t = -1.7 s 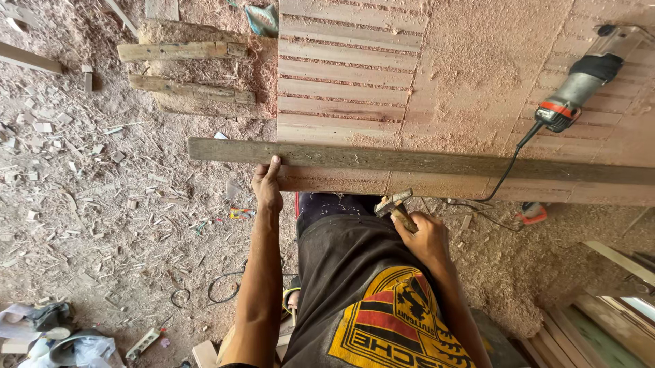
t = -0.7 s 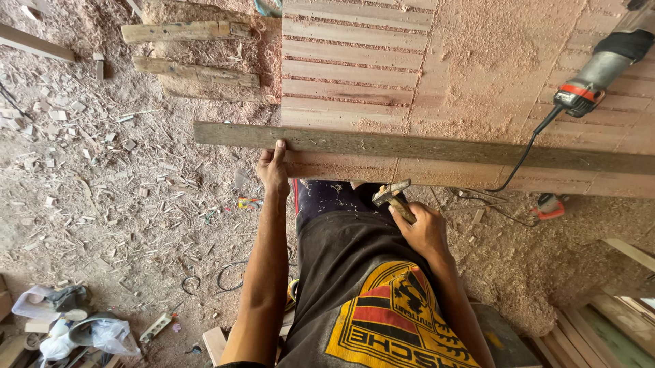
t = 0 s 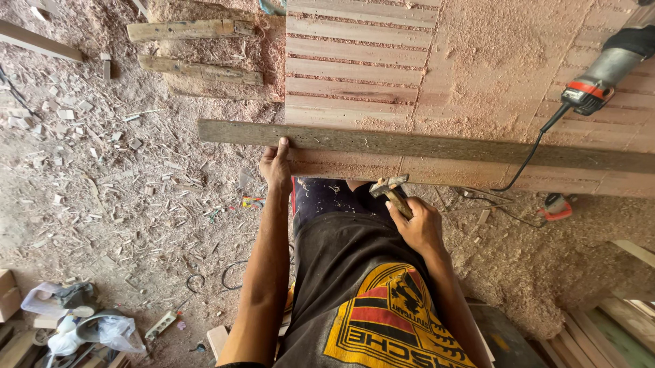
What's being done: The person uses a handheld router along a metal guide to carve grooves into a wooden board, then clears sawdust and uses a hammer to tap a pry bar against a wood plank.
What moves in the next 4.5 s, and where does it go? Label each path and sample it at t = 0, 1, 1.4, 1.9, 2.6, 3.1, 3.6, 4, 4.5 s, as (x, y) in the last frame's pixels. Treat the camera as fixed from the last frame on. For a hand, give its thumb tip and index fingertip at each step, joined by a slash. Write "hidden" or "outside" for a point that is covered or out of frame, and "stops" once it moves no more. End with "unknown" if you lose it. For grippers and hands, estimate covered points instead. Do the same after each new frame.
hammer with wooden handle: (395, 195) (361, 217) (354, 217) (349, 212) (342, 213) (339, 210) (336, 172) (331, 162) (332, 162)
right hand: (389, 206)/(400, 210) (356, 226)/(365, 234) (347, 226)/(355, 237) (341, 218)/(349, 230) (334, 221)/(342, 233) (332, 218)/(339, 229) (328, 182)/(327, 183) (325, 173)/(328, 174) (328, 174)/(330, 171)

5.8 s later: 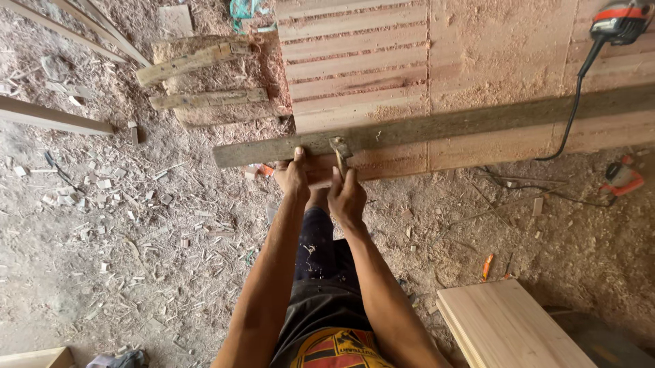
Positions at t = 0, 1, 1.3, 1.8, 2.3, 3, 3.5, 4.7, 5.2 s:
hammer with wooden handle: (341, 159) (456, 156) (559, 172) (625, 116) (640, 128) (641, 98) outside stops
left hand: (299, 148)/(298, 149) (290, 148)/(282, 159) (369, 117)/(353, 107) (525, 126)/(534, 96) (518, 134)/(527, 98) (523, 129)/(536, 95) (644, 110)/(633, 99) unknown
right hand: (340, 173)/(342, 169) (472, 162)/(465, 162) (590, 180)/(587, 174) outside outside outside outside outside outside

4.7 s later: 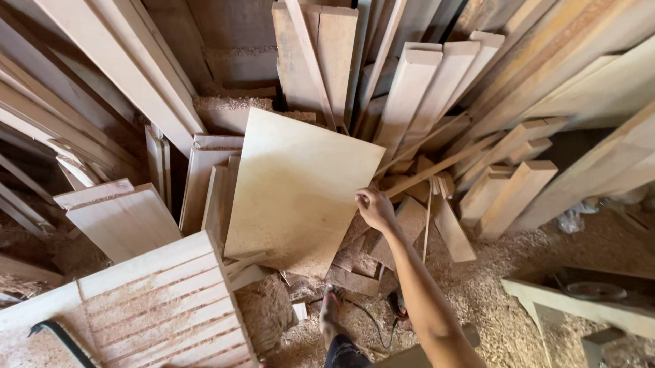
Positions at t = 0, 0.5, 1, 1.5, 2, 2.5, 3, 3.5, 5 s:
pale rectangular plywood sheet: (297, 192) (296, 185) (269, 223) (298, 207) (354, 121) (315, 118) (393, 89) (399, 90) outside
right hand: (356, 197)/(356, 193) (350, 159)/(361, 132) (336, 239)/(340, 239) (388, 210)/(382, 210) (455, 80)/(453, 77) (412, 58)/(407, 59) (525, 36)/(520, 32) (510, 54)/(511, 50) outside

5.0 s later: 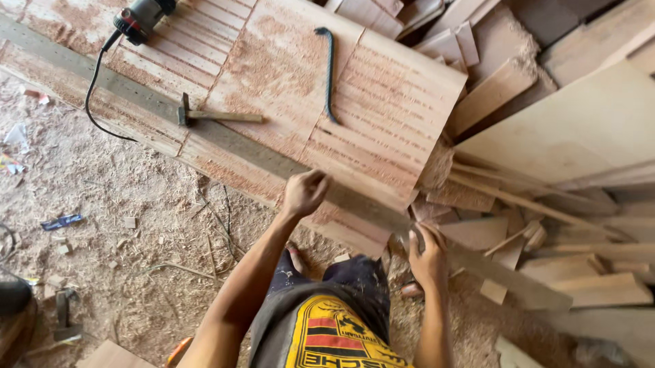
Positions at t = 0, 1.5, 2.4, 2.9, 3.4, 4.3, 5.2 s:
hammer with wooden handle: (213, 116) (210, 119) (257, 38) stops
gray and orange handheld router: (146, 11) (146, 11) (148, 9) (152, 18) (92, 73) (144, 93) (180, 85)
left hand: (325, 179)/(325, 181) (102, 239)/(111, 239) (28, 180)/(40, 185) (17, 180)/(26, 183) (66, 79)/(38, 60) (137, 127)/(115, 80) (192, 119)/(151, 104)
right hand: (413, 234)/(418, 222) (225, 119)/(233, 104) (164, 15)/outside (163, 17)/outside (99, 80)/(90, 43) (149, 105)/(142, 71) (178, 111)/(153, 82)

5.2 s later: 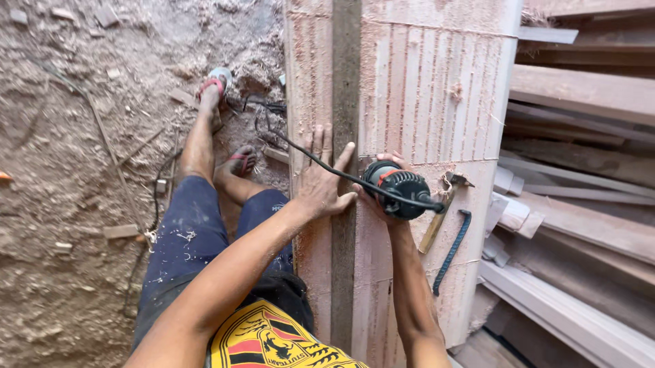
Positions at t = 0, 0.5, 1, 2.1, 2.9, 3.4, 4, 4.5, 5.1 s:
gray and orange handheld router: (394, 187) (386, 180) (376, 169) (380, 167) (392, 156) (398, 144) (403, 141) (459, 165) (384, 172)
left hand: (354, 194)/(351, 142) (361, 190)/(359, 148) (357, 174)/(355, 144) (353, 164)/(354, 143) (366, 172)/(351, 137) (357, 166)/(357, 140) (356, 172)/(353, 138) (365, 257)/(346, 239) (362, 190)/(355, 144)
right hand: (359, 184)/(387, 158) (354, 187)/(388, 156) (349, 178)/(383, 150) (353, 179)/(386, 150) (364, 171)/(391, 139) (365, 158)/(394, 125) (367, 151)/(395, 120) (429, 161)/(475, 133) (358, 182)/(388, 148)

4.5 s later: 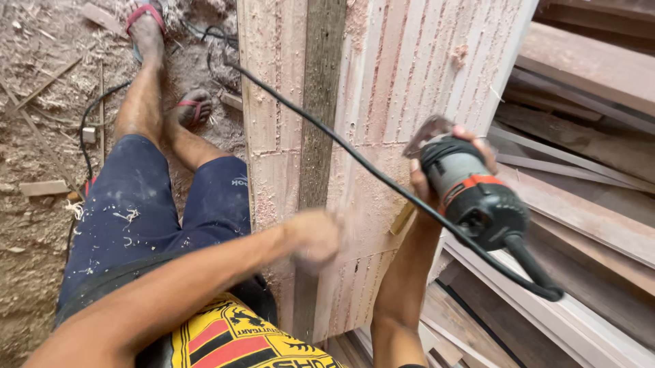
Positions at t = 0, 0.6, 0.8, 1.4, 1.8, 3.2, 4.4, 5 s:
gray and orange handheld router: (461, 179) (370, 175) (368, 176) (368, 176) (371, 172) (388, 142) (401, 88) (408, 39)
left hand: (334, 252)/(313, 231) (336, 180)/(330, 123) (337, 166)/(333, 124) (324, 138)/(320, 122) (326, 147)/(320, 118) (327, 155)/(327, 116) (328, 168)/(332, 138) (328, 169)/(329, 148)
right hand: (422, 162)/(482, 132) (331, 176)/(373, 138) (322, 177)/(366, 138) (322, 174)/(364, 139) (326, 174)/(365, 136) (334, 139)/(381, 102) (347, 80)/(398, 43) (351, 43)/outside

